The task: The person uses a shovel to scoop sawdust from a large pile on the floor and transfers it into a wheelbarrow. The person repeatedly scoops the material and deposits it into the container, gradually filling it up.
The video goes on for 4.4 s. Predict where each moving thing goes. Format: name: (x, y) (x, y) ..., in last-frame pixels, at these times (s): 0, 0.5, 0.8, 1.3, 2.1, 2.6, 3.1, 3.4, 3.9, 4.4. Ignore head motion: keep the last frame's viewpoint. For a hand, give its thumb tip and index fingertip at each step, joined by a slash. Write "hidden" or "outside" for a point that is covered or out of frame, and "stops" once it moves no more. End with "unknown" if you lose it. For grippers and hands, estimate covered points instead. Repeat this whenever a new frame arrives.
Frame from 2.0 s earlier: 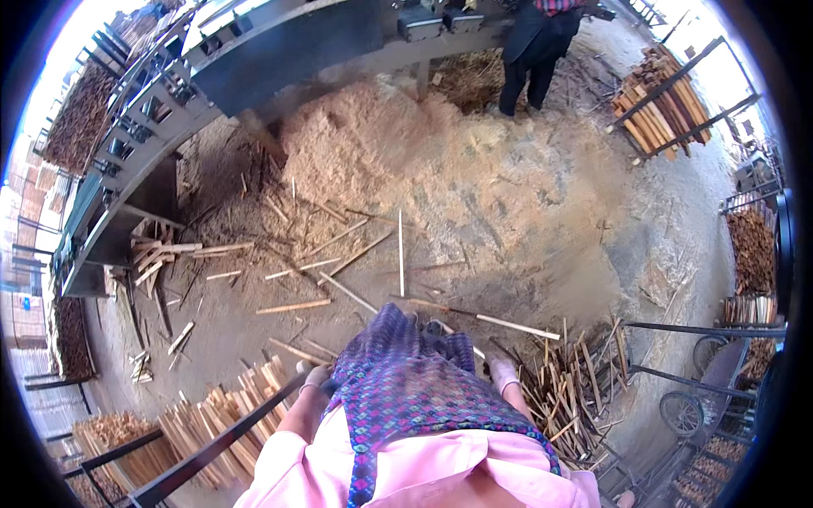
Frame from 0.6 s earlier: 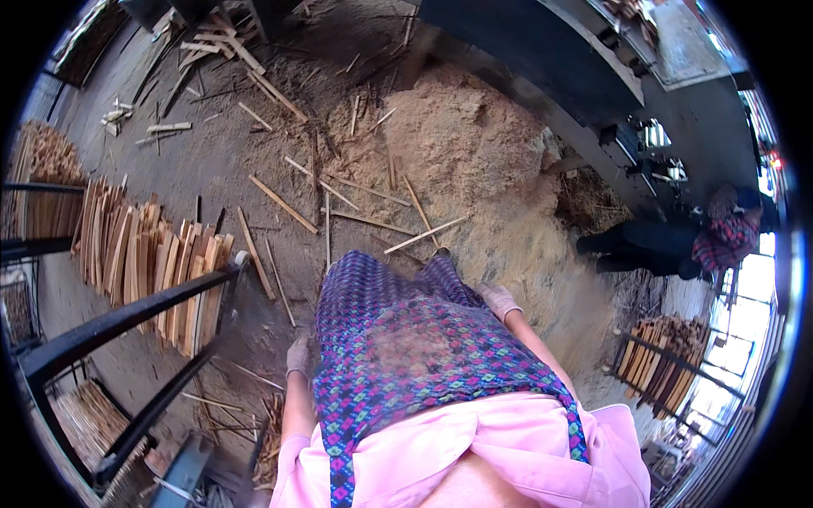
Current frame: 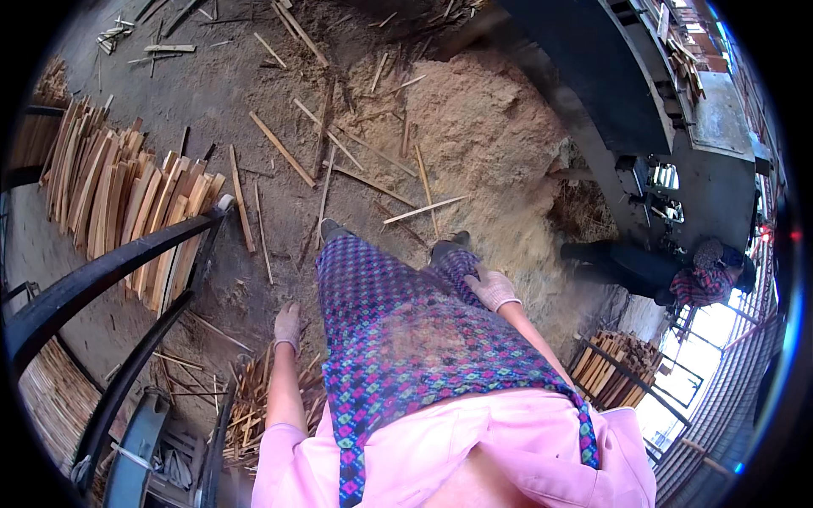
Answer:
left hand: (297, 304)/(294, 301) (289, 311)/(290, 309) (253, 244)/(251, 241) (292, 238)/(290, 241) (241, 105)/(241, 116) (226, 66)/(229, 75) (279, 37)/(280, 43) (222, 102)/(223, 110) outside (265, 54)/(265, 57)
right hand: (469, 278)/(477, 268) (458, 239)/(462, 232) (447, 243)/(440, 238) (492, 184)/(488, 190) (432, 140)/(434, 147) (432, 57)/(434, 73) (434, 116)/(430, 128) (455, 74)/(449, 92) (362, 183)/(360, 194) (459, 149)/(443, 155)

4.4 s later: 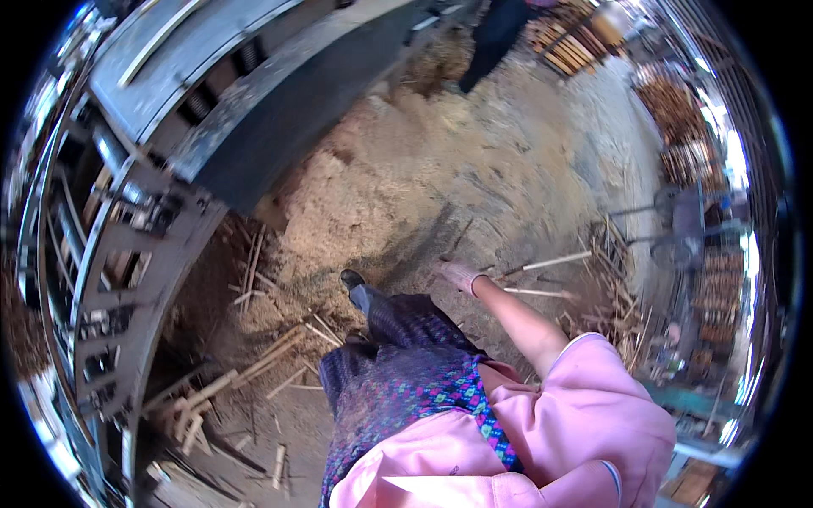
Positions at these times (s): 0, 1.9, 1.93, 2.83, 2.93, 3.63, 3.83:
pale wood strip: (556, 260) (556, 260) (556, 260) (540, 275) (544, 274) (543, 247) (540, 250)
wood slat with dark bark: (504, 274) (504, 274) (504, 274) (503, 263) (506, 256) (508, 213) (508, 215)
thin dark wood stick: hidden (560, 279) (560, 279) (560, 279) (560, 279) (544, 272) (546, 253)
left hand: (341, 412)/(338, 409) (513, 205)/(502, 201) (520, 208)/(509, 203) (540, 271)/(540, 270) (544, 269)/(544, 267) (538, 243)/(534, 244) (540, 236)/(535, 237)
right hand: (435, 264)/(435, 271) (518, 336)/(516, 337) (521, 334)/(518, 336) (520, 270)/(515, 273) (526, 266)/(522, 268) (531, 268)/(528, 270) (520, 260)/(513, 265)

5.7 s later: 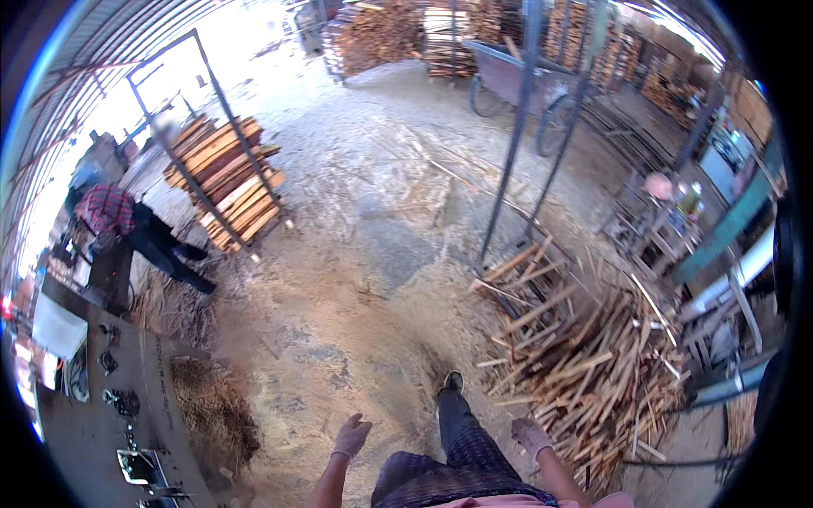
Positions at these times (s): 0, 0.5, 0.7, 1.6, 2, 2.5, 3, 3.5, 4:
left hand: (369, 426)/(361, 420) (372, 448)/(368, 452) (381, 412)/(377, 414) (340, 260)/(339, 268) (344, 223)/(343, 231) (361, 174)/(359, 182) (390, 113)/(388, 117) (440, 64)/(436, 65) (472, 47)/(465, 43)
right hand: (511, 429)/(509, 424) (511, 347)/(513, 350) (511, 305)/(506, 303) (452, 244)/(457, 249) (439, 184)/(444, 189) (468, 166)/(471, 166) (496, 154)/(499, 155) (538, 72)/(551, 77) (545, 83)/(559, 84)

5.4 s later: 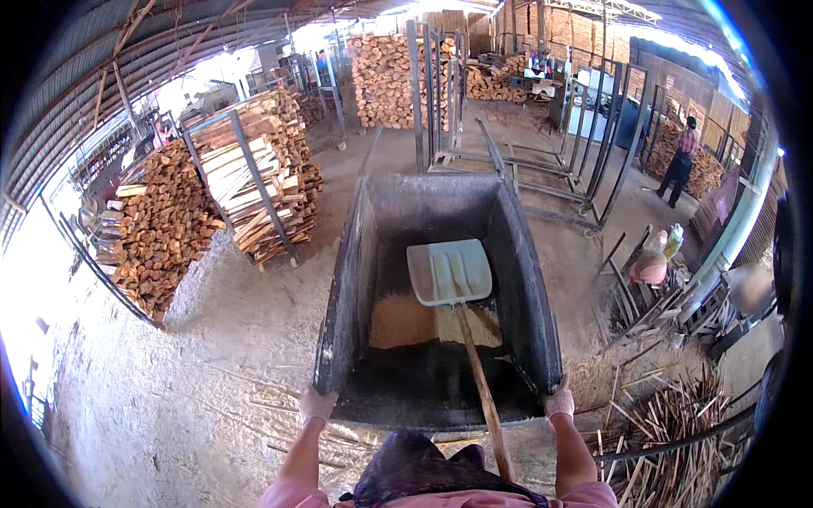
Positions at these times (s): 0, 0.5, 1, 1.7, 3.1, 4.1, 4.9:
dark two-wheeled wheelbarrow: (436, 298) (439, 360) (434, 420) (445, 466) outside outside outside
left hand: (335, 395)/(315, 390) (327, 482)/(308, 478) outside outside unknown
right hand: (545, 395)/(569, 375) (557, 473)/(584, 450) outside/(586, 503) outside unknown

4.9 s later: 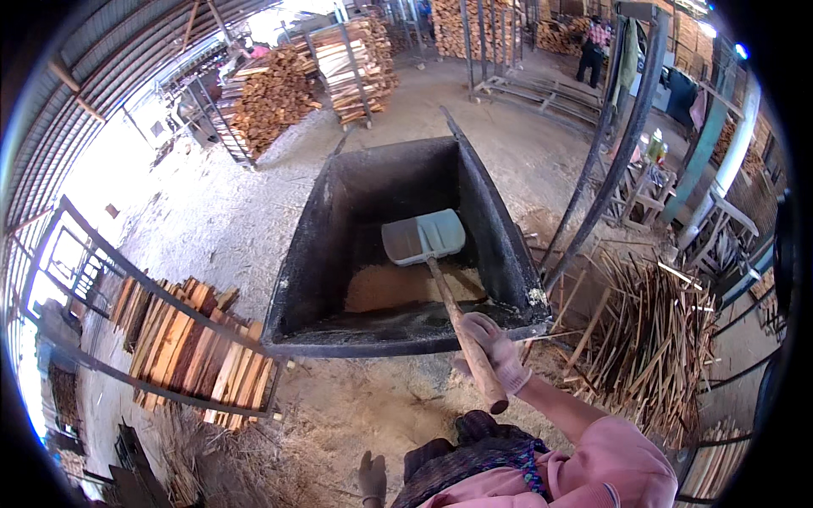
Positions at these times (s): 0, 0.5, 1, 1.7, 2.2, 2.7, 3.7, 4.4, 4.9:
white scoop shovel with wooden handle: (442, 286) (405, 339) (409, 328) (408, 343) (410, 334) (396, 456) outside outside outside
left hand: (379, 458)/(369, 452) outside/(308, 455) (403, 440)/(385, 436) (423, 479)/(404, 466) (463, 454)/(448, 449) (540, 490)/(531, 493) (655, 483)/(659, 476) (672, 471)/(675, 465) outside
right hand: (462, 360)/(463, 331) (379, 394)/(377, 377) (391, 393)/(385, 377) (440, 335)/(435, 354) (410, 343)/(416, 353) (413, 479)/(408, 481) outside outside outside

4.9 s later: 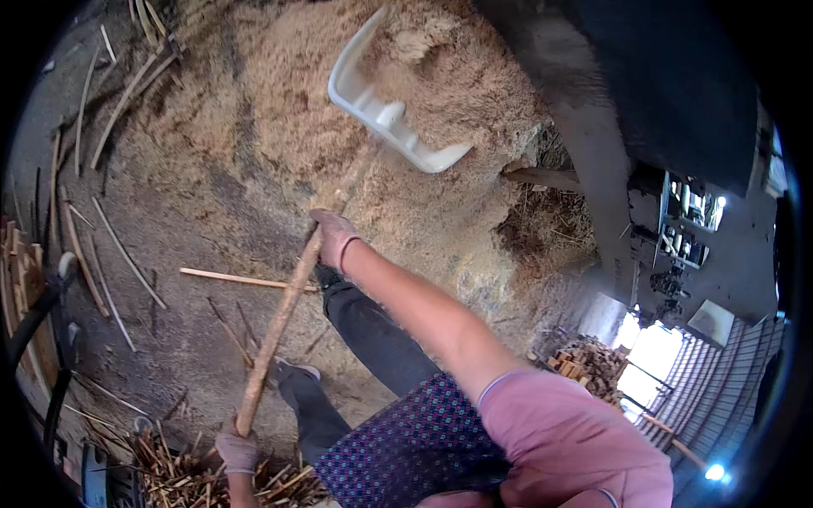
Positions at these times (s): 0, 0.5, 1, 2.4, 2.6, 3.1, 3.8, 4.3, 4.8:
white scoop shovel with wooden handle: (333, 213) (341, 208) (340, 237) outside outside outside (491, 495) (299, 404) (342, 294)
left hand: (250, 437)/(241, 426) (254, 418)/(245, 406) (259, 468)/(245, 457) outside outside outside outside outside (270, 457)/(260, 445)
right hand: (312, 217)/(310, 222) (313, 218)/(312, 226) (304, 275)/(302, 281) (554, 500)/(550, 500) (553, 506)/(549, 504) outside (479, 476)/(471, 482) (268, 443)/(262, 438) (322, 308)/(320, 313)

